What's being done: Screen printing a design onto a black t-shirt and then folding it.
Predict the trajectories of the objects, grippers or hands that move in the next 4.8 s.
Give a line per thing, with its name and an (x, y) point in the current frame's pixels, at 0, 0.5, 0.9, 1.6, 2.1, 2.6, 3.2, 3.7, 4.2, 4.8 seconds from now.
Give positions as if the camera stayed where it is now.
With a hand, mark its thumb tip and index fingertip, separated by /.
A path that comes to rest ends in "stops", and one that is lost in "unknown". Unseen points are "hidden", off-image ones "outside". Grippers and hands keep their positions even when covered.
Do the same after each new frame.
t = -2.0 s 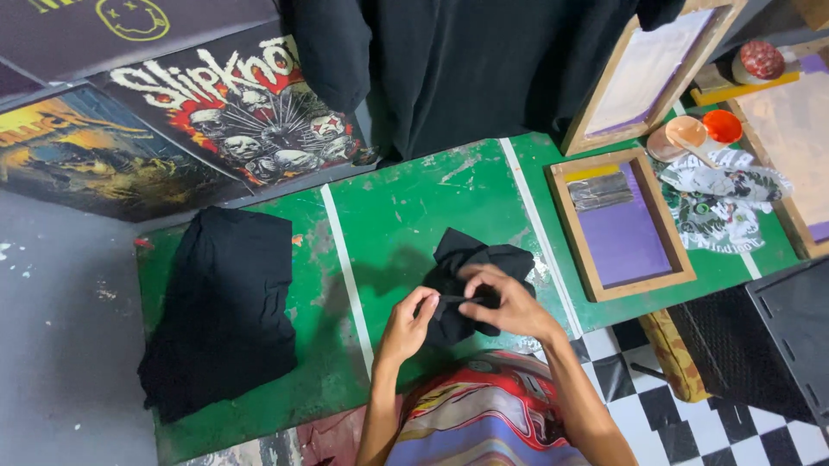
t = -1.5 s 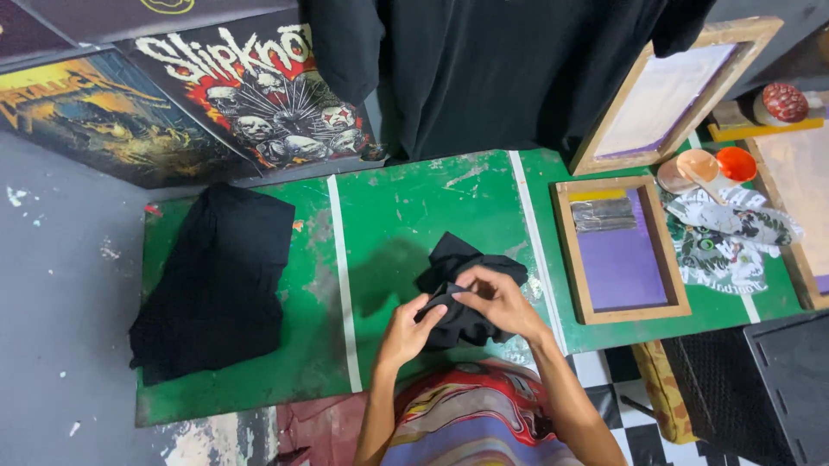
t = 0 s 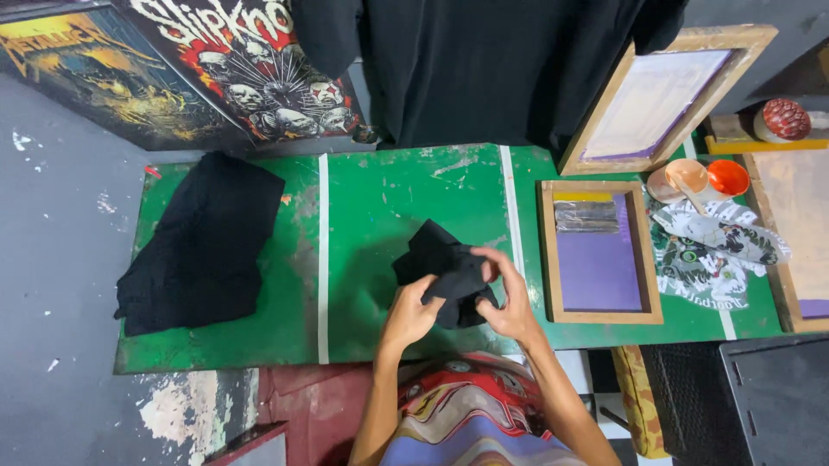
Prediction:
crumpled black t-shirt: (444, 272) (421, 267) (382, 266) (381, 201) (396, 216) (419, 238) (425, 240) (415, 239) (414, 242) (413, 250)
left hand: (445, 298)/(450, 280) (386, 267)/(388, 252) (342, 251)/(344, 225) (332, 156)/(363, 149) (355, 151)/(327, 143) (415, 216)/(420, 208) (418, 223)/(416, 192) (421, 222)/(419, 222) (411, 265)/(415, 257) (415, 263)/(407, 271)
right hand: (477, 303)/(471, 253) (458, 285)/(459, 270) (429, 273)/(445, 229) (354, 278)/(397, 230) (451, 216)/(443, 209) (433, 206)/(425, 203) (427, 210)/(422, 205) (438, 232)/(434, 225) (427, 265)/(423, 267) (424, 280)/(422, 287)

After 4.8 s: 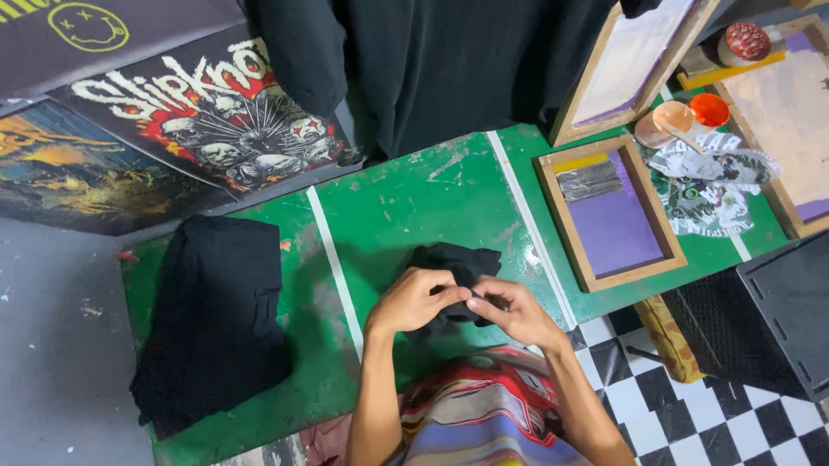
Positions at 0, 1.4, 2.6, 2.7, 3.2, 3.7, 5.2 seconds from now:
crumpled black t-shirt: (453, 274) (496, 300) (499, 302) (504, 307) (462, 323) (417, 257) (447, 270)
left hand: (463, 289)/(455, 298) (517, 290)/(504, 280) (469, 291)/(469, 291) (489, 295)/(483, 285) (463, 310)/(455, 290) (351, 247)/(356, 208) (404, 292)/(397, 279)
right hand: (472, 300)/(472, 308) (516, 302)/(516, 309) (522, 287)/(523, 292) (513, 290)/(516, 296) (483, 298)/(488, 300) (458, 281)/(465, 220) (506, 152)/(497, 157)

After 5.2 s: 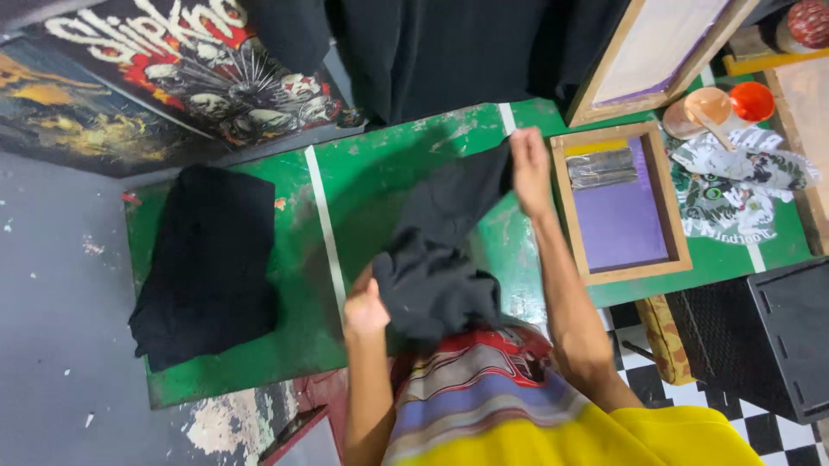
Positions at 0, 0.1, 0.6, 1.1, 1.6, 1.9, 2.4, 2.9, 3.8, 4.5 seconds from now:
crumpled black t-shirt: (438, 259) (443, 236) (443, 257) (460, 272) (475, 274) (490, 267) (533, 286) (530, 294) (422, 299) (403, 286)
left hand: (394, 276)/(389, 262) (406, 276)/(391, 257) (469, 238)/(473, 201) (498, 254)/(496, 207) (507, 247)/(500, 238) (507, 244)/(496, 219) (529, 276)/(522, 251) (497, 273)/(495, 266) (369, 264)/(372, 263) (377, 251)/(379, 218)
right hand: (511, 139)/(501, 144) (516, 142)/(510, 145) (485, 210)/(478, 207) (500, 241)/(498, 216) (519, 241)/(525, 247) (529, 224)/(530, 237) (545, 268)/(553, 275) (532, 276)/(537, 282) (459, 275)/(471, 288) (446, 242)/(448, 247)

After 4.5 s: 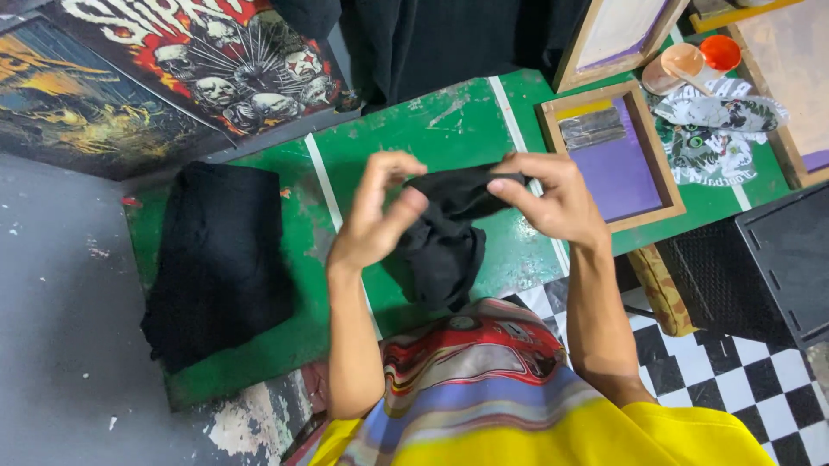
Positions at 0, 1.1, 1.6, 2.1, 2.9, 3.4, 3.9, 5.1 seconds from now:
crumpled black t-shirt: (444, 230) (440, 186) (461, 168) (476, 173) (475, 168) (457, 168) (443, 184) (505, 191)
left hand: (418, 197)/(416, 166) (468, 197)/(432, 171) (499, 205)/(481, 199) (493, 213)/(485, 206) (507, 205)/(498, 193) (447, 193)/(433, 176) (411, 195)/(394, 180) (501, 190)/(497, 186)
right hand: (485, 183)/(486, 188) (482, 247)/(485, 256) (519, 209)/(524, 182) (536, 202)/(536, 186) (515, 187)/(508, 180) (474, 216)/(479, 225) (482, 230)/(494, 243) (543, 221)/(552, 230)

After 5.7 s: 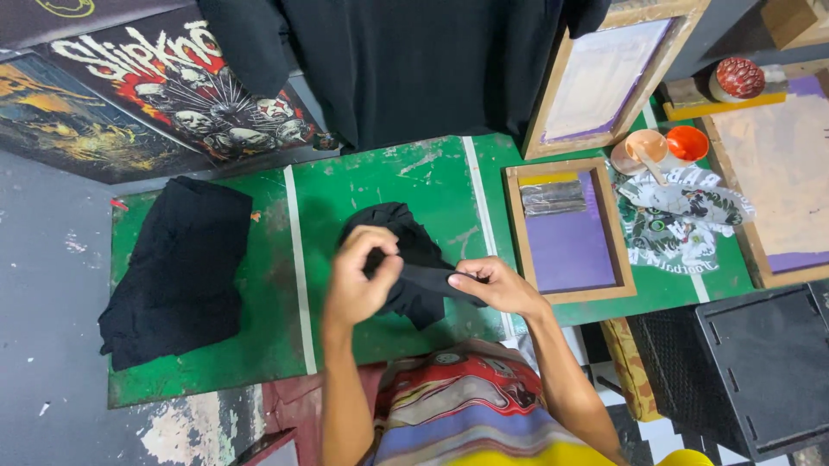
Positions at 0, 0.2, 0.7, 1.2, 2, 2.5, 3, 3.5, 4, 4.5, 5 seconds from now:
crumpled black t-shirt: (404, 261) (393, 257) (405, 267) (417, 274) (370, 258) (362, 268) (352, 277) (379, 283) (366, 280) (393, 299) (378, 291)
left hand: (402, 257)/(400, 251) (432, 276)/(431, 280) (452, 327)/(448, 306) (312, 229)/(318, 205) (347, 299)/(361, 284) (350, 309)/(360, 280) (304, 239)/(307, 239) (362, 254)/(364, 253) (275, 198)/(288, 197) (359, 223)/(365, 236) (385, 259)/(379, 266)
right hand: (453, 278)/(465, 292) (454, 273)/(466, 288) (482, 284)/(488, 292) (542, 295)/(544, 284) (387, 314)/(394, 320) (370, 302)/(384, 315) (400, 306)/(421, 319) (417, 303)/(434, 317) (431, 297)/(438, 312) (437, 281)/(444, 299) (419, 279)/(429, 299)

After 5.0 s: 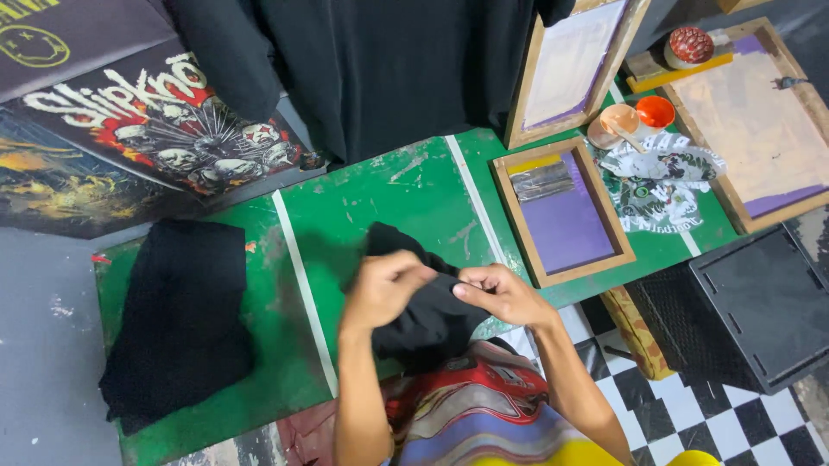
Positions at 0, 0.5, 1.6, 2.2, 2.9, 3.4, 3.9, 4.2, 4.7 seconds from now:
crumpled black t-shirt: (421, 304) (404, 310) (385, 303) (411, 277) (415, 258) (462, 372) (451, 336) (433, 335) (408, 317)
left hand: (425, 271)/(421, 279) (387, 283)/(384, 294) (317, 264)/(325, 270) (333, 217)/(328, 203) (422, 328)/(395, 327) (427, 343)/(421, 340) (326, 358)/(342, 344) (302, 389)/(323, 367) (227, 346)/(234, 351)
right hand: (457, 286)/(471, 304) (433, 298)/(444, 313) (420, 316)/(437, 328) (476, 222)/(483, 223) (472, 344)/(469, 307) (462, 397)/(456, 402) (530, 335)/(523, 299) (538, 295)/(538, 289) (516, 245)/(524, 235)

